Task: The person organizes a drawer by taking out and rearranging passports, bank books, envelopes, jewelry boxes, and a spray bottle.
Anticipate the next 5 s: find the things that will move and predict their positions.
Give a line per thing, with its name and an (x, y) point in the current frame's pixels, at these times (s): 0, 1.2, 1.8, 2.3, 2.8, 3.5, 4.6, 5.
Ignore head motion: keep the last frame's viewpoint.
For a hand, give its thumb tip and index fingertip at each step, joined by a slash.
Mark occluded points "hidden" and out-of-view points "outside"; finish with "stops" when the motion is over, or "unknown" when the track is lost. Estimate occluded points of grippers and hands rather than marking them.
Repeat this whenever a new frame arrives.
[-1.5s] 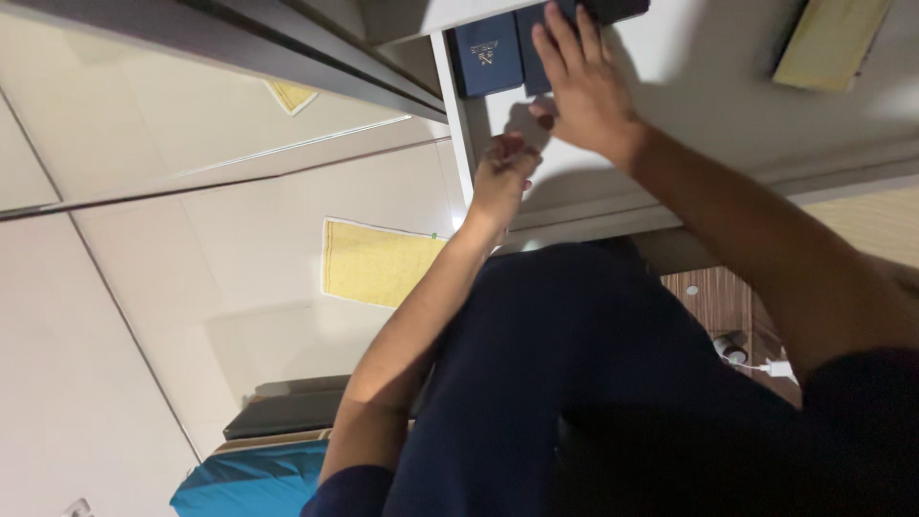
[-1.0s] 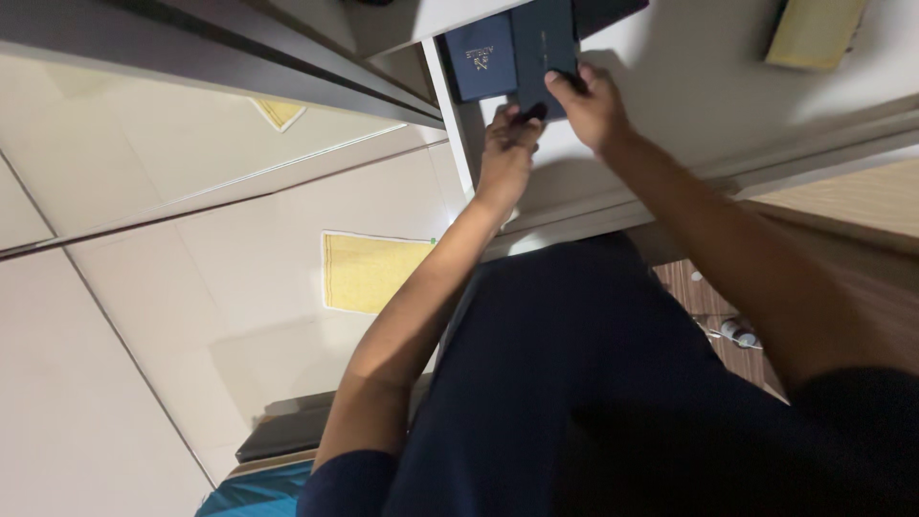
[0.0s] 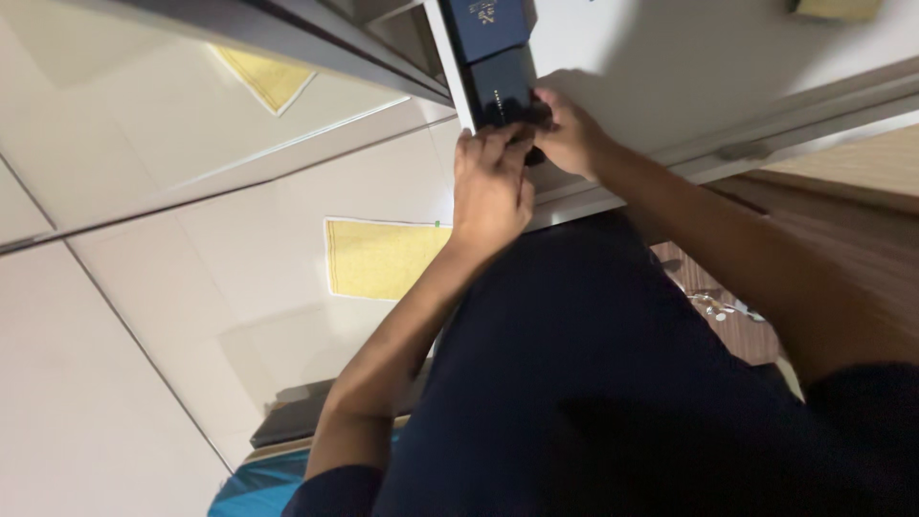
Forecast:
small open box of cards: hidden hidden hidden hidden outside (578, 23) (560, 14) (560, 14)
red velvet ring box: hidden hidden hidden hidden hidden hidden outside (605, 0)
left hand: (522, 172)/(523, 130) (560, 147)/(559, 105) (565, 150)/(565, 112) (575, 151)/(572, 118) (582, 148)/(580, 112) (575, 147)/(576, 99) (566, 145)/(561, 96) (565, 163)/(558, 130)
right hand: (525, 131)/(524, 108) outside outside unknown

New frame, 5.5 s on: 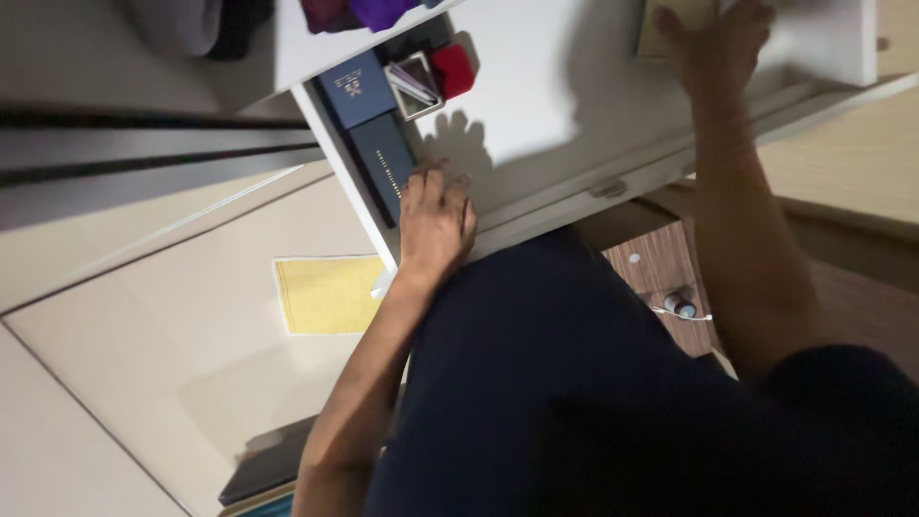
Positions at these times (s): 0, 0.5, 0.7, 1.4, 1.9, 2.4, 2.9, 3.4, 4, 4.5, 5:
cream envelope with gold lettering: (672, 24) (676, 25) (677, 26) (586, 62) (589, 53) (586, 58) (553, 34) (505, 35) stops
blue Tahapan BCA bank book: hidden hidden (630, 31) (543, 99) (544, 91) (543, 100) (518, 151) (522, 143) (610, 81) (646, 36) (646, 36)
clear plastic sleeve: hidden hidden hidden (499, 64) (494, 57) (488, 68) (466, 91) (438, 110) (445, 78) (547, 109) (585, 55)
teal Indonesian passport: hidden hidden hidden (530, 105) (521, 105) (515, 112) (466, 164) (467, 162) (497, 133) (538, 148) (512, 164)
teal passport with white paper insert: hidden hidden hidden hidden hidden hidden hidden hidden (477, 92) (548, 121) (525, 129)
left hand: (468, 203)/(464, 178) (501, 195)/(498, 166) (511, 184)/(508, 160) (549, 115)/(544, 96) (549, 113)/(551, 105) (545, 122)/(544, 111) (498, 180)/(496, 171) (504, 171)/(499, 161) (496, 150)/(497, 137) (528, 172)/(523, 152) (499, 187)/(499, 182)

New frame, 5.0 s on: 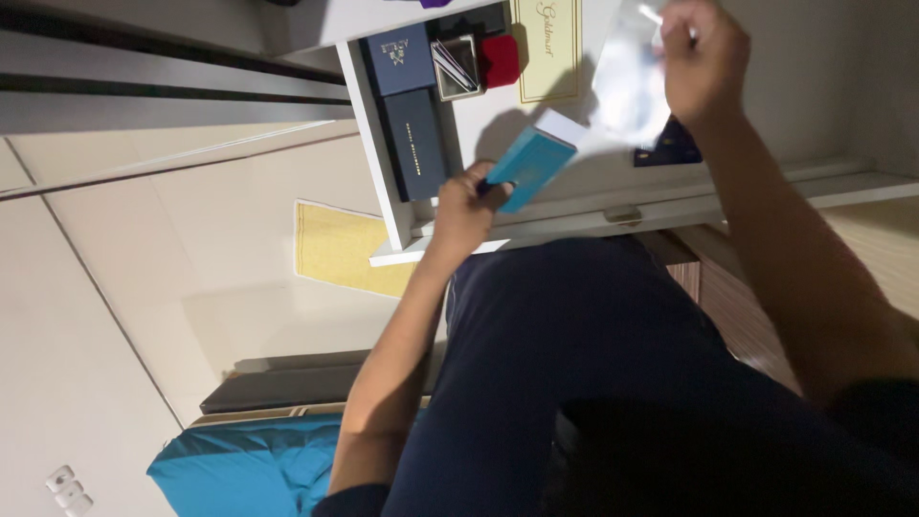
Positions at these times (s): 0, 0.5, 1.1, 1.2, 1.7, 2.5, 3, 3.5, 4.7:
cream envelope with gold lettering: (547, 40) (547, 40) (541, 36) (555, 30) (644, 78) (571, 124) (515, 164) (502, 168) (513, 166)
clear plastic sleeve: (632, 75) (644, 48) (656, 19) (668, 17) (666, 71) (593, 129) (581, 135) (572, 151) (558, 160)
teal Indonesian passport: (528, 168) (515, 169) (517, 166) (517, 163) (519, 140) (516, 120) stops
teal passport with white paper insert: (550, 136) (534, 131) (535, 128) (535, 123) hidden hidden hidden hidden hidden
left hand: (511, 188)/(512, 182) (495, 186)/(495, 186) (500, 184)/(499, 183) (501, 180)/(496, 179) (557, 174)/(510, 108) (587, 195)/(533, 73) (491, 214)/(527, 146) (483, 213)/(520, 158) (482, 213)/(509, 185)

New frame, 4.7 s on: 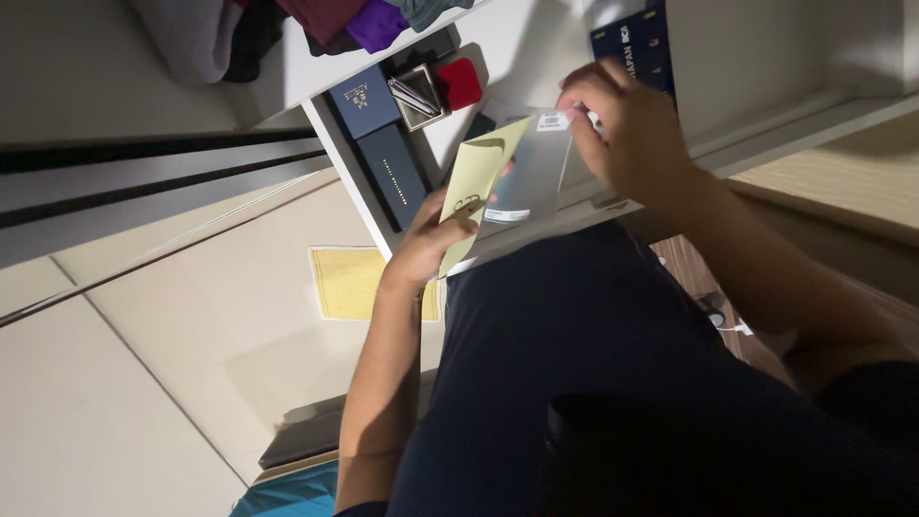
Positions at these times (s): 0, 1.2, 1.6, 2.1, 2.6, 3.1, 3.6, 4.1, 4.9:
cream envelope with gold lettering: (477, 187) (633, 26) (604, 52) (596, 49) (594, 46) (629, 79) (622, 75) (597, 67) (546, 91)
clear plastic sleeve: (531, 165) (531, 163) (529, 170) (506, 169) (503, 167) (451, 132) (455, 135) (479, 154) (494, 157)
left hand: (470, 231)/(491, 199) (482, 211)/(510, 164) (479, 207)/(504, 159) (481, 173)/(487, 159) (479, 164)/(468, 148) (471, 181)/(465, 184) (474, 184)/(471, 184) (500, 196)/(500, 185) (413, 165)/(460, 159)
right hand: (565, 113)/(566, 108) outside (705, 7)/outside (692, 15)/(702, 0) (690, 5)/outside (716, 42)/(703, 12) (703, 36)/(682, 18) (670, 36)/(658, 15) (620, 56)/outside

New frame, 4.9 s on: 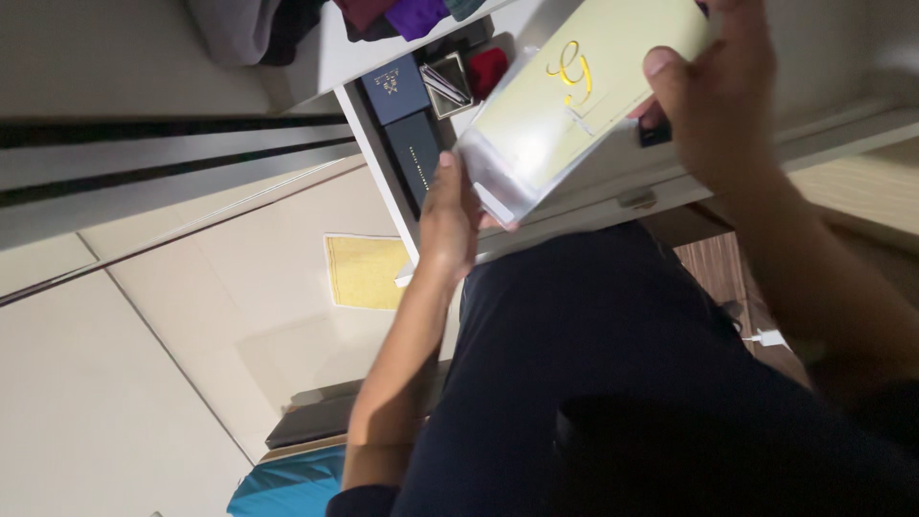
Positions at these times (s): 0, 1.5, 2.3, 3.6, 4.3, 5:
cream envelope with gold lettering: (582, 86) (540, 44) (540, 51) stops
clear plastic sleeve: (524, 151) (548, 79) (554, 87) hidden hidden hidden
teal Indonesian passport: hidden (517, 155) (533, 141) (540, 183) (493, 183) (541, 158)
teal passport with white paper insert: hidden hidden hidden (534, 149) (527, 171) (499, 147)
left hand: (443, 156)/(488, 151) (527, 198)/(487, 150) (532, 189)/(484, 149) (537, 196)/(542, 187) (522, 189)/(521, 164) (527, 173)/(536, 162)
right hand: (660, 53)/outside (555, 24)/(561, 6) (558, 51)/(576, 4) (558, 120)/(559, 113) (559, 174)/(567, 174) (564, 146)/(579, 110)

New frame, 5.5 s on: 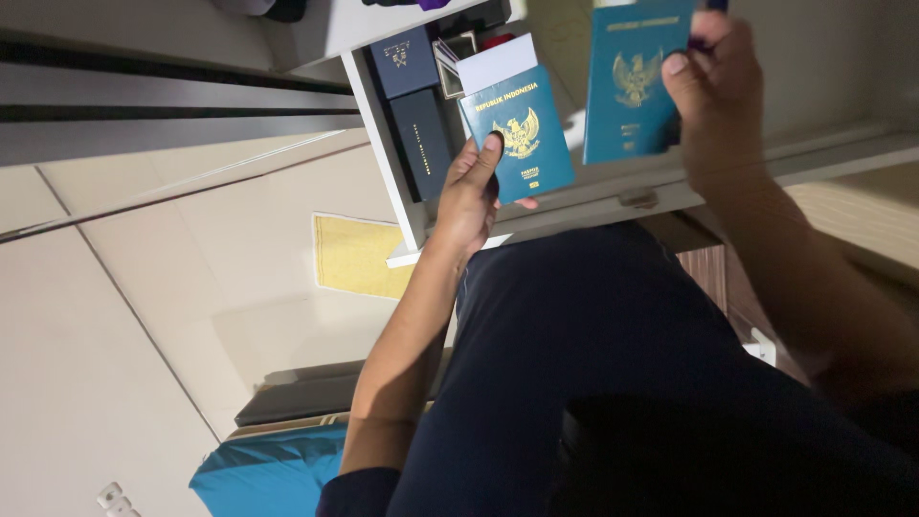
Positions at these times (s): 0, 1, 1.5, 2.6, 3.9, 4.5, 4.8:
red velvet ring box: (497, 42) (497, 42) (497, 42) (515, 100) (463, 116) stops
cream envelope with gold lettering: (560, 37) (560, 37) (560, 37) (560, 37) (549, 48) (556, 37) (541, 42)
teal Indonesian passport: (636, 80) (636, 60) (603, 45) (386, 201) (418, 198) (469, 192) (479, 193)
teal passport with white paper insert: (517, 135) hidden hidden (352, 176) (392, 164) (442, 155) (453, 157)
left hand: (493, 136)/(516, 128) (555, 153)/(558, 139) (564, 151)/(550, 98) (368, 205)/(366, 190) (404, 198)/(410, 187) (457, 192)/(459, 181) (469, 192)/(471, 181)
right hand: (677, 63)/(682, 60) (648, 56)/(647, 58) (622, 36)/(614, 32) (513, 122)/(527, 71) (555, 82)/(605, 14) (574, 27)/(580, 20) (555, 30)/outside

